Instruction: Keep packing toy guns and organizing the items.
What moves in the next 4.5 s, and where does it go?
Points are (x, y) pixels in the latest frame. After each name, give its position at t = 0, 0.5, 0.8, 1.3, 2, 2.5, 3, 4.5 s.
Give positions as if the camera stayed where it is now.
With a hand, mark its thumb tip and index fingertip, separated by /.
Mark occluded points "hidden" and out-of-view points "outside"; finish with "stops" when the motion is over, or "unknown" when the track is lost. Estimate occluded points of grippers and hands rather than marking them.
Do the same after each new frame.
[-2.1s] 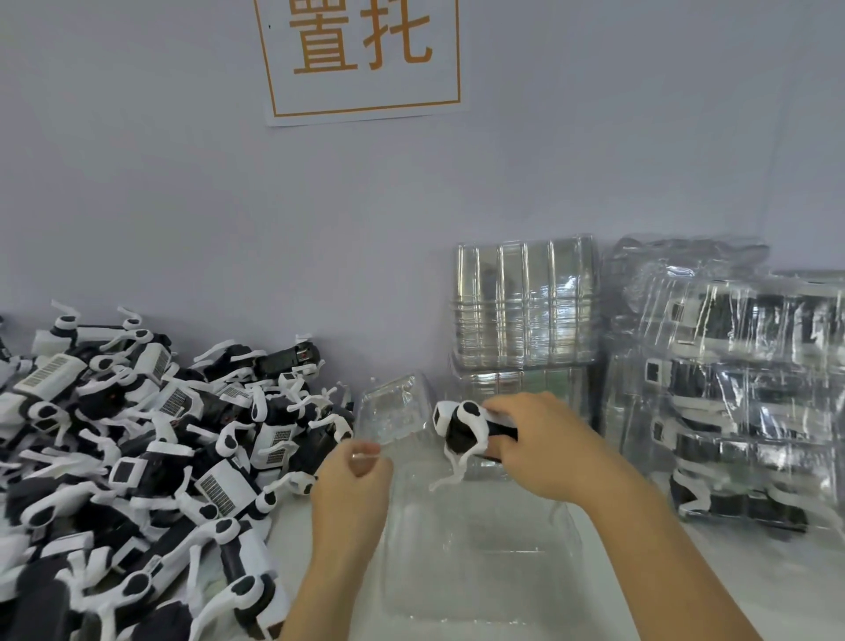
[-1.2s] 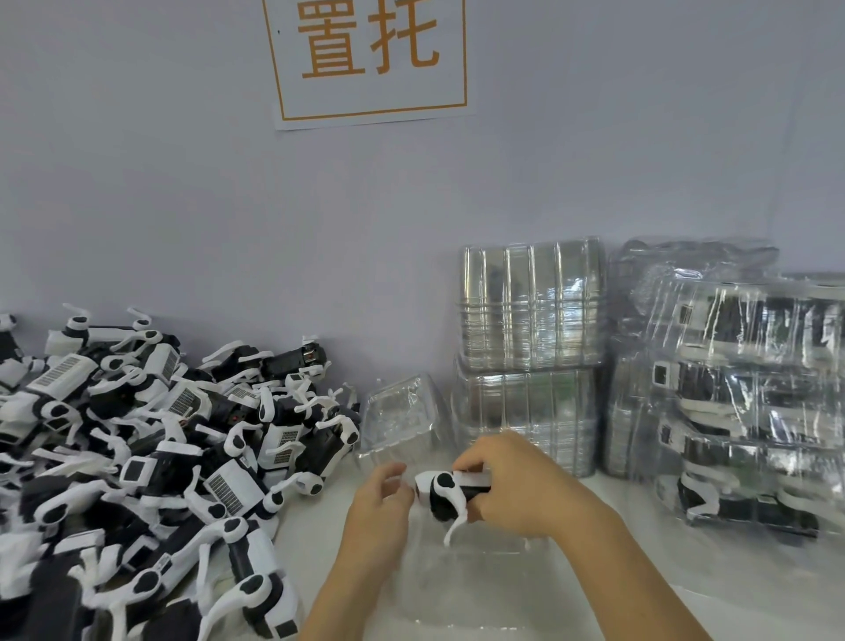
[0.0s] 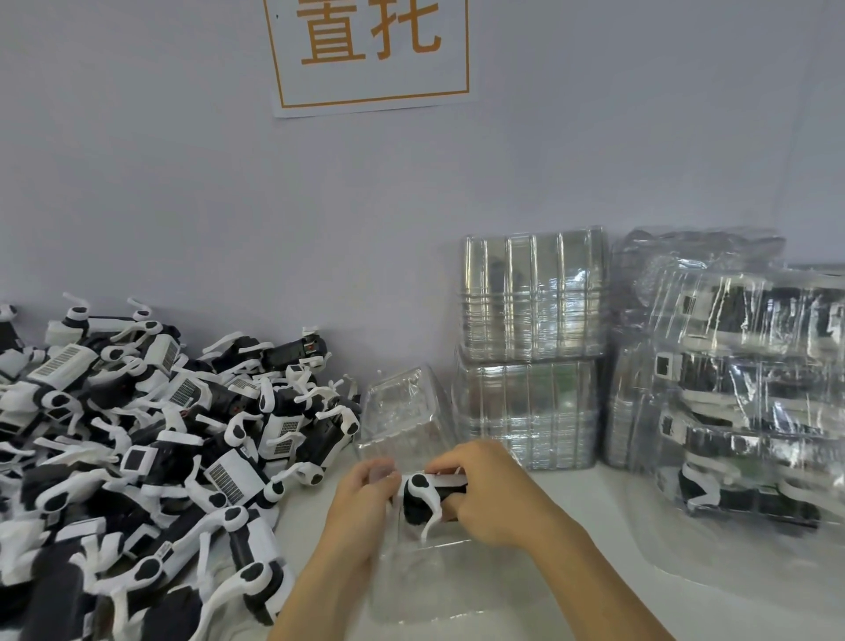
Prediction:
black and white robot dog toy: (446, 498) (447, 502) (445, 505) (442, 506) (451, 500) (468, 496) (472, 499) (444, 501)
clear plastic blister tray: (456, 545) (457, 545) (454, 546) (452, 545) (456, 537) (467, 530) (468, 530) (453, 539)
left hand: (396, 481)/(398, 462) (398, 497)/(398, 466) (397, 498)/(398, 465) (390, 496)/(394, 462) (391, 493)/(393, 461) (492, 475)/(495, 477) (519, 500)/(503, 480) (409, 473)/(390, 453)
right hand: (443, 503)/(431, 500) (437, 512)/(420, 477) (413, 492)/(411, 482) (411, 504)/(404, 488) (479, 480)/(475, 467) (488, 459)/(477, 462) (501, 457)/(480, 459) (428, 497)/(465, 498)

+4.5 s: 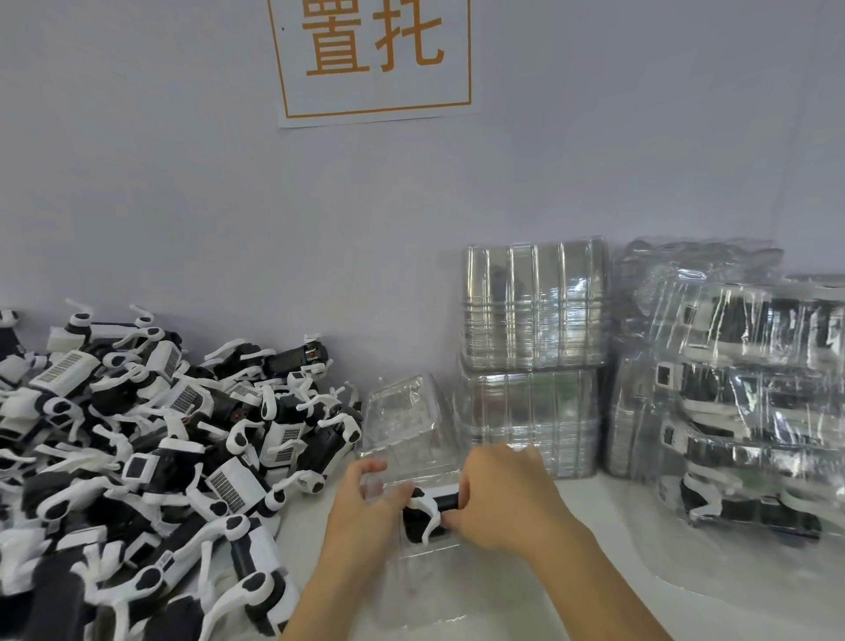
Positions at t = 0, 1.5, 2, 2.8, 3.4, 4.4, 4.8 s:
black and white robot dog toy: (446, 510) (451, 511) (452, 510) (459, 509) (465, 509) (464, 510) (458, 425)
clear plastic blister tray: (456, 549) (456, 547) (459, 546) (465, 541) (469, 538) (469, 531) (468, 433)
left hand: (411, 481)/(392, 461) (413, 480)/(396, 463) (415, 480)/(397, 463) (422, 485)/(399, 459) (506, 546)/(468, 479) (493, 559)/(466, 474) (487, 482)/(452, 395)
right hand: (430, 506)/(467, 507) (464, 505)/(477, 508) (486, 499)/(485, 494) (489, 476)/(495, 445) (489, 467)/(496, 445) (498, 440)/(493, 434) (561, 387)/(523, 391)

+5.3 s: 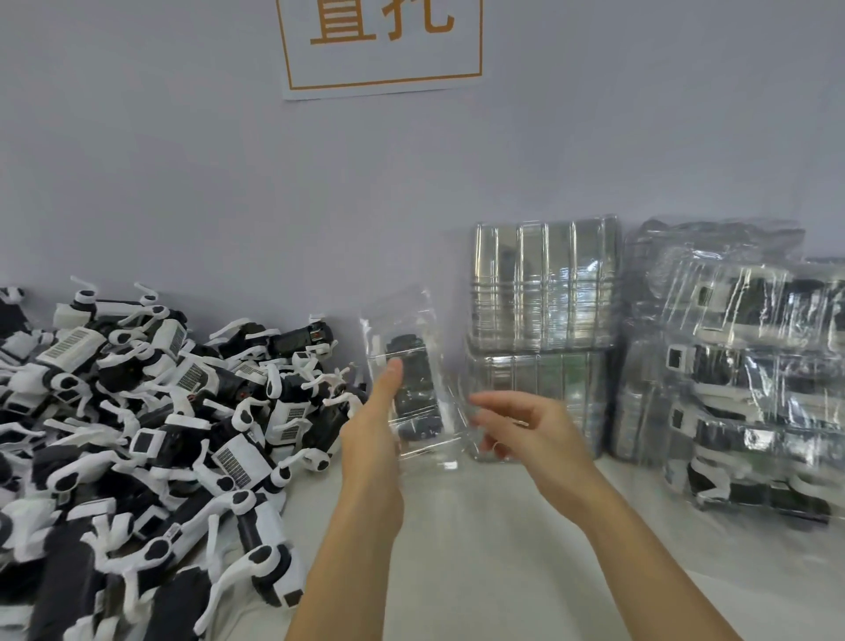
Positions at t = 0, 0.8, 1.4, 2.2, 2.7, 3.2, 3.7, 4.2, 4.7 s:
black and white robot dog toy: (413, 386) (404, 377) (397, 379) (452, 399) (456, 401) (451, 400) (459, 403) (412, 371) (420, 373)
clear plastic blister tray: (413, 383) (390, 392) (385, 390) (430, 402) (433, 403) (448, 411) (455, 415) (398, 379) (414, 381)
left hand: (404, 360)/(400, 373) (361, 381)/(426, 392) (348, 387)/(411, 381) (414, 411)/(446, 401) (412, 409)/(447, 400) (444, 404)/(460, 393) (444, 407)/(453, 383) (372, 382)/(412, 375) (405, 370)/(425, 371)
right hand: (477, 414)/(467, 400) (437, 425)/(443, 403) (431, 423)/(433, 400) (452, 362)/(457, 339) (453, 365)/(464, 345) (475, 343)/(430, 330) (506, 342)/(469, 333) (449, 408)/(431, 385) (473, 372)/(457, 355)

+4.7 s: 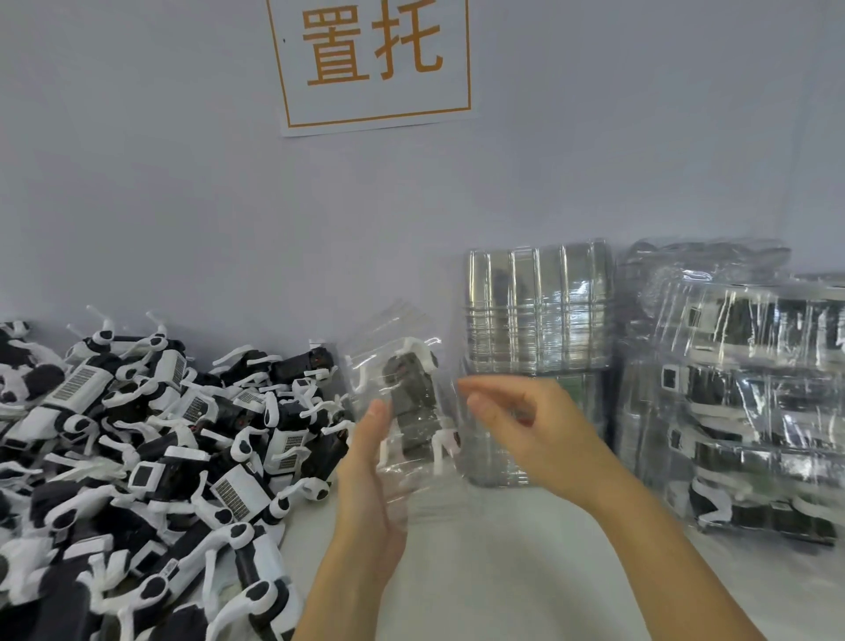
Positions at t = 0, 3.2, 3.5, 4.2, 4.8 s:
black and white robot dog toy: (413, 403) outside outside hidden hidden
clear plastic blister tray: (407, 412) outside outside hidden hidden
small stack of nested clear trays: (391, 436) (391, 436) (391, 436) (415, 436) (399, 433)
left hand: (399, 399)/(420, 398) outside/(834, 585) (641, 509)/(678, 530) (420, 438)/(425, 416) (389, 402)/(392, 407)

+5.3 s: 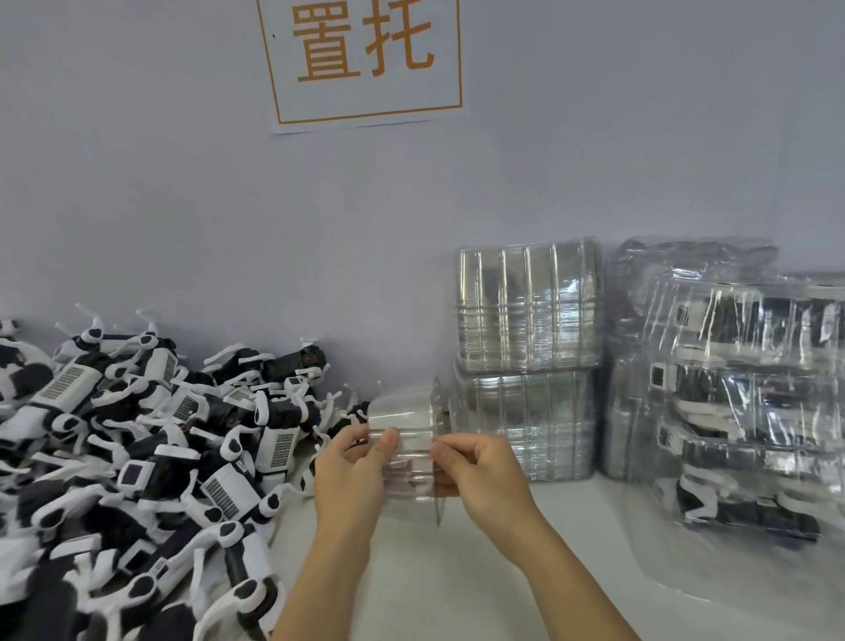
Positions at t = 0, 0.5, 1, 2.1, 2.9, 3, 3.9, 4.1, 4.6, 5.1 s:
small stack of nested clear trays: (408, 449) (409, 449) (408, 451) (406, 453) (403, 455) (402, 453) (372, 410) (357, 410) (322, 372) (406, 410)
clear plastic blister tray: hidden hidden hidden hidden hidden hidden (470, 410) (473, 405) (501, 425) (524, 449)
left hand: (393, 430)/(386, 428) (397, 432)/(391, 429) (394, 434)/(392, 435) (392, 436)/(393, 436) (389, 439)/(387, 437) (387, 435)/(384, 435) (337, 391)/(341, 387) (311, 387)/(321, 378) (258, 372)/(264, 355) (398, 423)/(378, 373)
right hand: (431, 446)/(413, 454) (441, 449)/(419, 454) (434, 450)/(418, 460) (430, 447)/(415, 457) (423, 447)/(411, 451) (428, 444)/(416, 451) (498, 396)/(492, 394) (520, 382)/(513, 383) (556, 377)/(553, 383) (559, 382)/(551, 392)

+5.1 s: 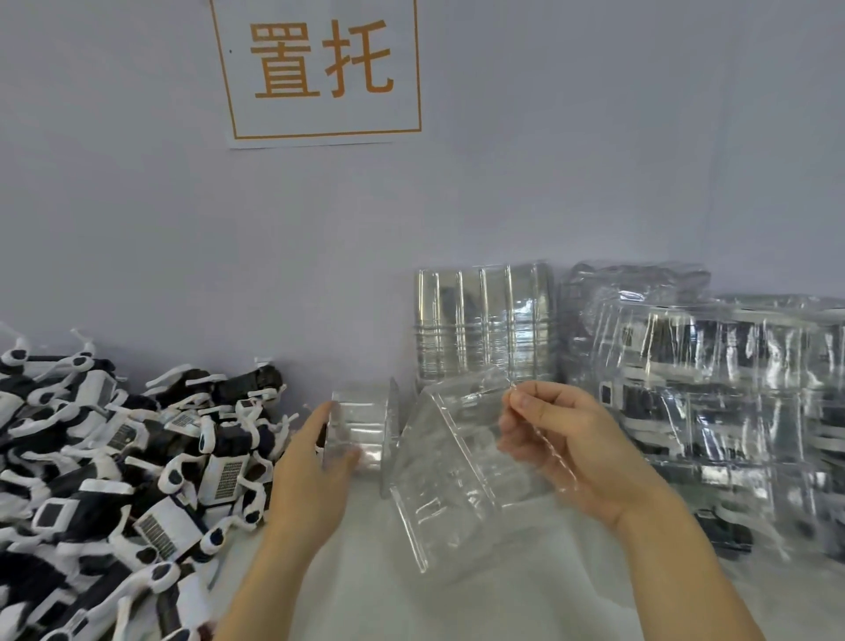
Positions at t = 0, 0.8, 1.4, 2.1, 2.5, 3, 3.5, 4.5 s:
small stack of nested clear trays: (362, 434) (311, 520) stops
clear plastic blister tray: (475, 473) (444, 443) (437, 447) (437, 448) (446, 397) (484, 405) (459, 407) (437, 457)
clear plastic blister tray: hidden (424, 441) (419, 445) (417, 446) (339, 374) (265, 349) (308, 398) (308, 398)
left hand: (353, 447)/(333, 395) (427, 387)/(409, 376) (428, 390)/(408, 376) (433, 397)/(410, 370) (296, 326)/(293, 319) (264, 327)/(248, 296) (289, 458)/(215, 420) (279, 444)/(250, 442)
right hand: (509, 404)/(501, 414) (446, 375)/(434, 386) (455, 389)/(429, 388) (452, 408)/(429, 404) (487, 375)/(474, 373) (543, 347)/(523, 355) (555, 353)/(537, 366) (513, 407)/(492, 399)

